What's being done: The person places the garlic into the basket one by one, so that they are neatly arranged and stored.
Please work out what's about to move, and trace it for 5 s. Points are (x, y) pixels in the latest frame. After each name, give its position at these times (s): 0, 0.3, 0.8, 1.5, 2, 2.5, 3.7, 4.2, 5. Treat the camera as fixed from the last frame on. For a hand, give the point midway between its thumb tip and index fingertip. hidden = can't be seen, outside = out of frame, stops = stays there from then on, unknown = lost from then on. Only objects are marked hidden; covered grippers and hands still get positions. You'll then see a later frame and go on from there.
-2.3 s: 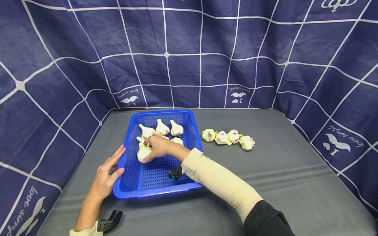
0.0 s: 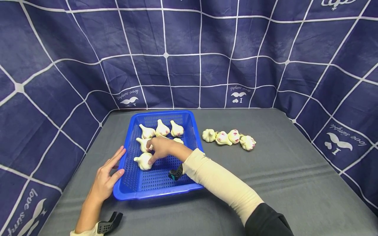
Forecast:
right hand: (144, 158) (145, 151) (150, 143) (170, 135) (181, 134) (192, 133) (219, 130) (232, 132) (243, 137)

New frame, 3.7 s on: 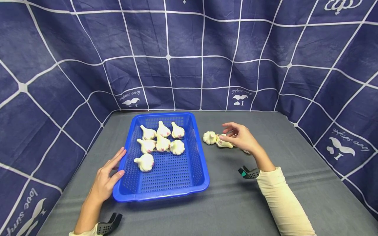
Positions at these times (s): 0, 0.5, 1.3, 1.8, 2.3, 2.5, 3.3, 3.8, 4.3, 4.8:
white garlic bulb: (249, 147) (249, 147) (249, 147) (249, 147) (250, 146) (249, 146) (250, 144) (247, 144) (240, 144) (235, 144)
right hand: (221, 133) (233, 135) (244, 140) (245, 143) (248, 146) (248, 147) (246, 144) (241, 145) (234, 146) (229, 146)

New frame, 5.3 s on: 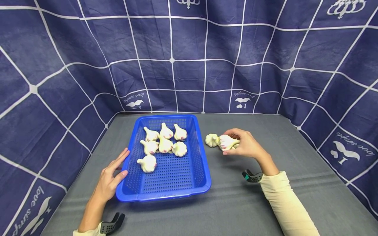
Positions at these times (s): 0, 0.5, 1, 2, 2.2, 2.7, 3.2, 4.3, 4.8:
white garlic bulb: (227, 143) (223, 141) (218, 140) (201, 138) (197, 138) (187, 140) (172, 138) (160, 156) (162, 158)
right hand: (223, 146) (220, 143) (216, 143) (198, 141) (194, 141) (186, 146) (173, 143) (161, 159) (162, 162)

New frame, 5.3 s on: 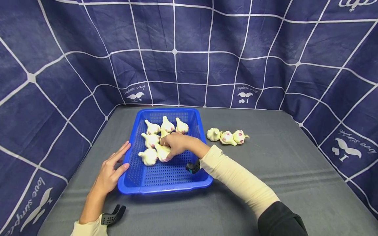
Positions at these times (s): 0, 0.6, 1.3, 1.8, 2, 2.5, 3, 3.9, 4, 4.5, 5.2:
right hand: (162, 156) (158, 150) (160, 140) (168, 134) (174, 132) (192, 127) (212, 128) (239, 132) (240, 133) (240, 136) (237, 138)

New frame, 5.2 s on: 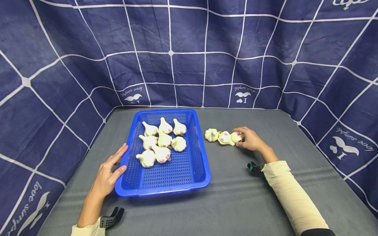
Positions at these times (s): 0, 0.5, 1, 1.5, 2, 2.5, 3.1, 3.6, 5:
white garlic bulb: (236, 137) (240, 135) (241, 131) (237, 131) (232, 133) (223, 131) (215, 128) (203, 131) (171, 141)
right hand: (234, 138) (239, 136) (240, 132) (235, 132) (230, 134) (220, 133) (214, 132) (202, 136) (170, 146)

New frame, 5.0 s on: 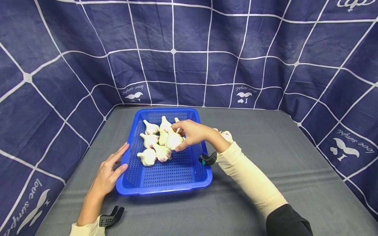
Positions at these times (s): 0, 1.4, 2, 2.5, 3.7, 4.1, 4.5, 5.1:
white garlic bulb: (174, 140) (181, 153) (180, 156) stops
right hand: (172, 145) (178, 155) (177, 150) (178, 156) (187, 139) (196, 136) (207, 137) (224, 137)

